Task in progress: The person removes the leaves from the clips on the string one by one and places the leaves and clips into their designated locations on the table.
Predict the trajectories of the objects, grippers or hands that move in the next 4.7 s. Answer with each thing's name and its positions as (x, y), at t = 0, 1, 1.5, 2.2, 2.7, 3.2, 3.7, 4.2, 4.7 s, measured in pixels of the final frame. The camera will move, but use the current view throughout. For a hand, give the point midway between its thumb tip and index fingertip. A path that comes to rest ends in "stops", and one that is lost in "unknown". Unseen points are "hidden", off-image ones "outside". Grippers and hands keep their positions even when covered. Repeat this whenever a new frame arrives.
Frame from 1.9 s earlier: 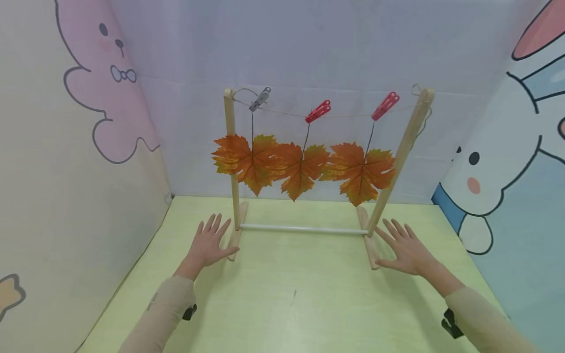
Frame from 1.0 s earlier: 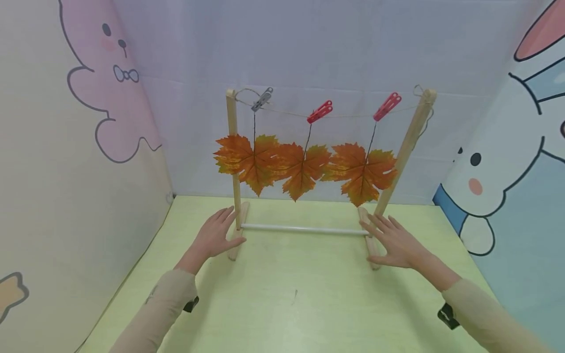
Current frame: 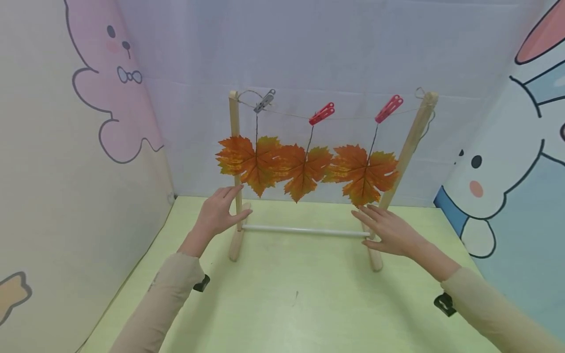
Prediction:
left hand: (245, 199) (248, 175) (251, 157) (253, 139) stops
right hand: (357, 227) (352, 217) (349, 214) (347, 215) (344, 206) (341, 195) (329, 179) (314, 161) (296, 137)

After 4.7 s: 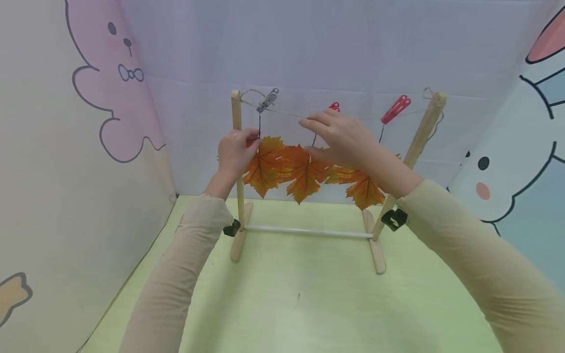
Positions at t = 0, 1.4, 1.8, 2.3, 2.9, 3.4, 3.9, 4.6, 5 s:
orange maple leaf: (260, 164) (260, 163) (259, 163) (259, 163) (257, 163) (255, 166) (256, 172) (256, 187) (252, 195)
gray clothespin: (268, 100) (268, 100) (268, 100) (268, 101) (267, 99) (273, 91) (279, 98) (292, 121) (302, 136)
left hand: (259, 136) (259, 136) (259, 137) (259, 137) (257, 138) (256, 141) (256, 148) (258, 163) (254, 171)
right hand: (300, 137) (275, 101) (273, 98) (268, 98) (266, 97) (272, 91) (280, 96) (292, 118) (301, 131)

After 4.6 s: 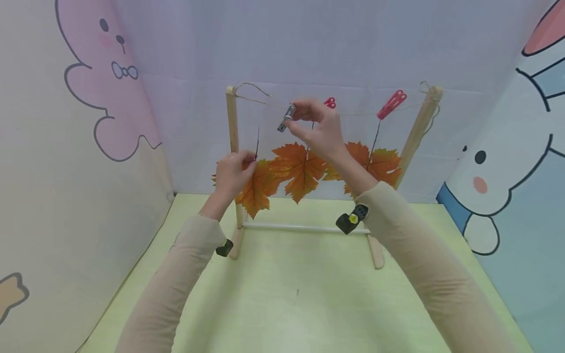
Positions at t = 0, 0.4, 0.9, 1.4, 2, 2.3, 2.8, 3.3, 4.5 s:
orange maple leaf: (252, 184) (249, 193) (240, 204) (234, 215) (227, 225) (223, 230) (214, 239) (206, 246) (202, 269)
gray clothespin: (287, 118) (297, 132) (308, 152) (320, 171) (334, 189) (340, 198) (348, 213) (352, 224) (359, 249)
left hand: (254, 160) (251, 168) (241, 179) (235, 191) (228, 200) (224, 204) (214, 213) (208, 219) (209, 237)
right hand: (287, 114) (296, 128) (308, 149) (320, 168) (336, 187) (343, 196) (351, 212) (357, 225) (362, 249)

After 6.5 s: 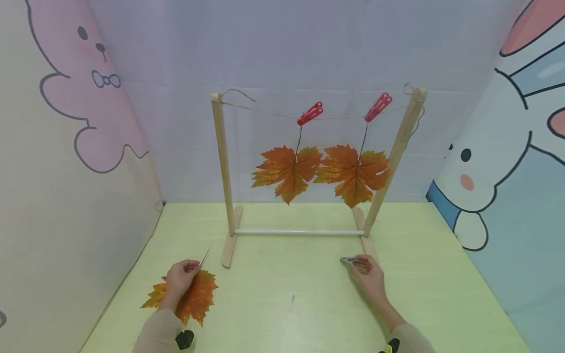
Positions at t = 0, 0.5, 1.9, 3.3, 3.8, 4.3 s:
left hand: (198, 267) (199, 265) (202, 264) (200, 243) (211, 215) (226, 195)
right hand: (351, 262) (351, 260) (352, 259) (352, 257) (356, 243) (356, 221)

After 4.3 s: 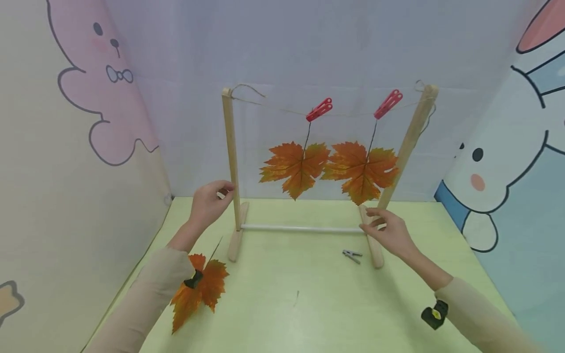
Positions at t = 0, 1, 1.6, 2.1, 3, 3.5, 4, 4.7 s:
left hand: (234, 189) (274, 150) (292, 140) (301, 133) (307, 142) (309, 144) (308, 146) (303, 151)
right hand: (362, 219) (357, 157) (355, 117) (342, 103) (331, 103) (327, 103) (325, 106) (329, 98)

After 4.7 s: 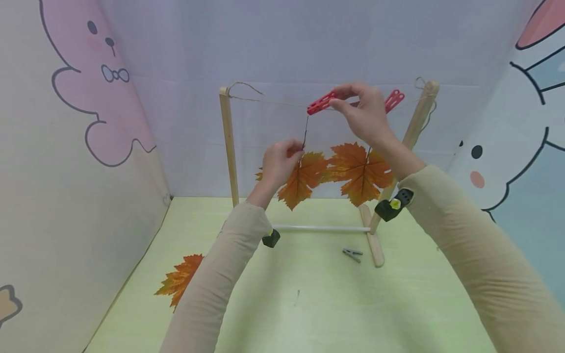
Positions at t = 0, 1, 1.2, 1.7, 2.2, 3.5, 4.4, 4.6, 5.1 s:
orange maple leaf: (298, 176) (288, 185) (285, 188) (278, 196) (272, 205) (257, 245) (253, 278) (252, 283) (252, 289)
red clothespin: (321, 104) (325, 102) (329, 108) (334, 124) (337, 148) (354, 208) (362, 237) (361, 241) (358, 251)
left hand: (303, 150) (292, 159) (287, 161) (280, 168) (274, 178) (260, 212) (257, 243) (258, 249) (256, 255)
right hand: (329, 97) (332, 99) (334, 106) (338, 124) (341, 147) (356, 207) (364, 235) (365, 239) (361, 250)

